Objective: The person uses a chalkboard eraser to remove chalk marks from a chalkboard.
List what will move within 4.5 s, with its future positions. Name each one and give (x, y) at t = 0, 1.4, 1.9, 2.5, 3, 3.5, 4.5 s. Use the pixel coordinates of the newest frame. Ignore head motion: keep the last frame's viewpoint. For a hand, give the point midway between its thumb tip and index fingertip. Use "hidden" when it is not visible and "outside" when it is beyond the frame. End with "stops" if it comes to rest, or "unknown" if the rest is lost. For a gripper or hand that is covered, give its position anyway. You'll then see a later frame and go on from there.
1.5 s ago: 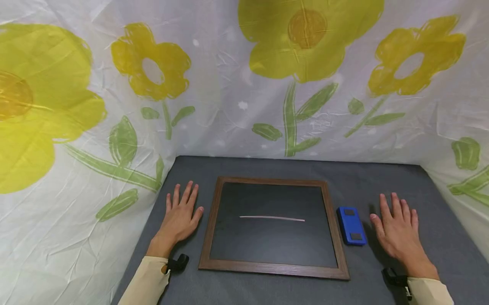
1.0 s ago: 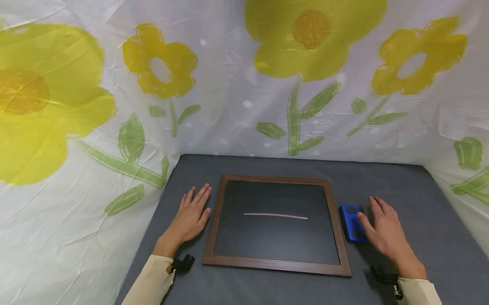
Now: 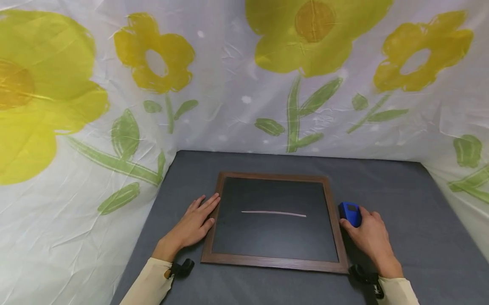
blue chalkboard eraser: (352, 220) (318, 217) (312, 215) (294, 213) (269, 212) (245, 211) (240, 211)
right hand: (347, 213) (311, 211) (304, 213) (285, 214) (259, 211) (235, 210) (229, 210)

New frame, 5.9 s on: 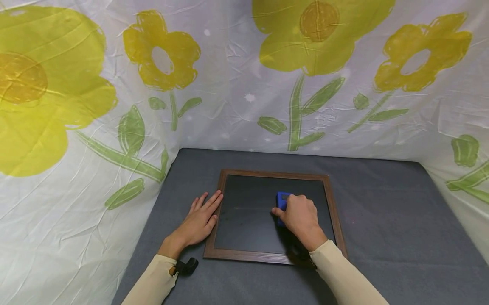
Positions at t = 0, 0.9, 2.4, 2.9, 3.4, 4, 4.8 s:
blue chalkboard eraser: (287, 209) (321, 213) (302, 212) (281, 212) (261, 211) (244, 210) (239, 210)
right hand: (276, 210) (312, 212) (290, 212) (268, 212) (248, 212) (232, 211) (228, 211)

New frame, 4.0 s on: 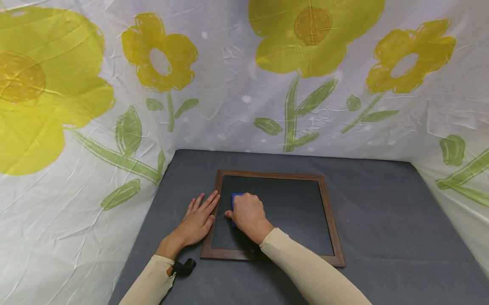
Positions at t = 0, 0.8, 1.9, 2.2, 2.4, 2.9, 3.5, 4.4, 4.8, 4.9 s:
blue chalkboard eraser: (241, 210) (236, 210) (253, 210) (263, 210) (271, 210) (290, 211) (311, 212) (318, 213) (311, 212) (308, 212)
right hand: (229, 211) (225, 211) (242, 209) (253, 211) (261, 211) (280, 211) (302, 212) (309, 211) (301, 211) (299, 211)

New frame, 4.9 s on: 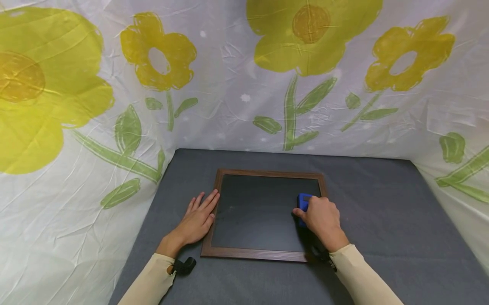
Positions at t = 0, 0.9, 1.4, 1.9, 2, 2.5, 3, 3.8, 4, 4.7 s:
blue chalkboard eraser: (308, 211) (278, 210) (261, 210) (245, 210) (242, 210) (235, 210) (235, 210) (245, 209) (253, 209) (274, 210)
right hand: (298, 209) (266, 211) (249, 212) (233, 212) (231, 212) (223, 213) (223, 214) (234, 211) (241, 211) (263, 210)

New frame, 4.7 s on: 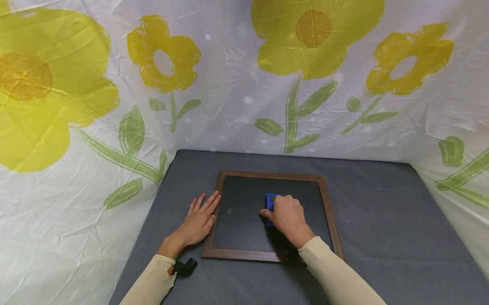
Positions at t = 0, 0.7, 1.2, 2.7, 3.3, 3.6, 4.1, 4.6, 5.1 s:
blue chalkboard eraser: (275, 211) (298, 211) (312, 212) (318, 213) (301, 211) (288, 211) (271, 210) (256, 210) (245, 210)
right hand: (264, 212) (289, 211) (302, 212) (307, 211) (290, 210) (276, 210) (260, 210) (245, 210) (233, 210)

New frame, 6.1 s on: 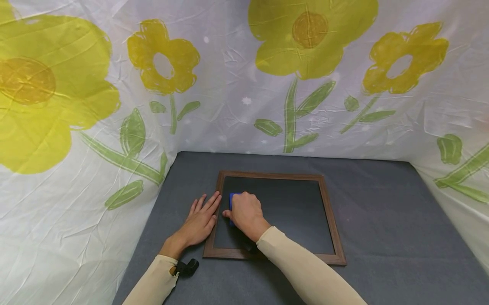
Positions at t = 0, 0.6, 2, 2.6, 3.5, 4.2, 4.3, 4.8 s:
blue chalkboard eraser: (238, 210) (240, 210) (273, 209) (291, 209) (316, 209) stops
right hand: (226, 211) (228, 209) (262, 208) (281, 208) (307, 208) stops

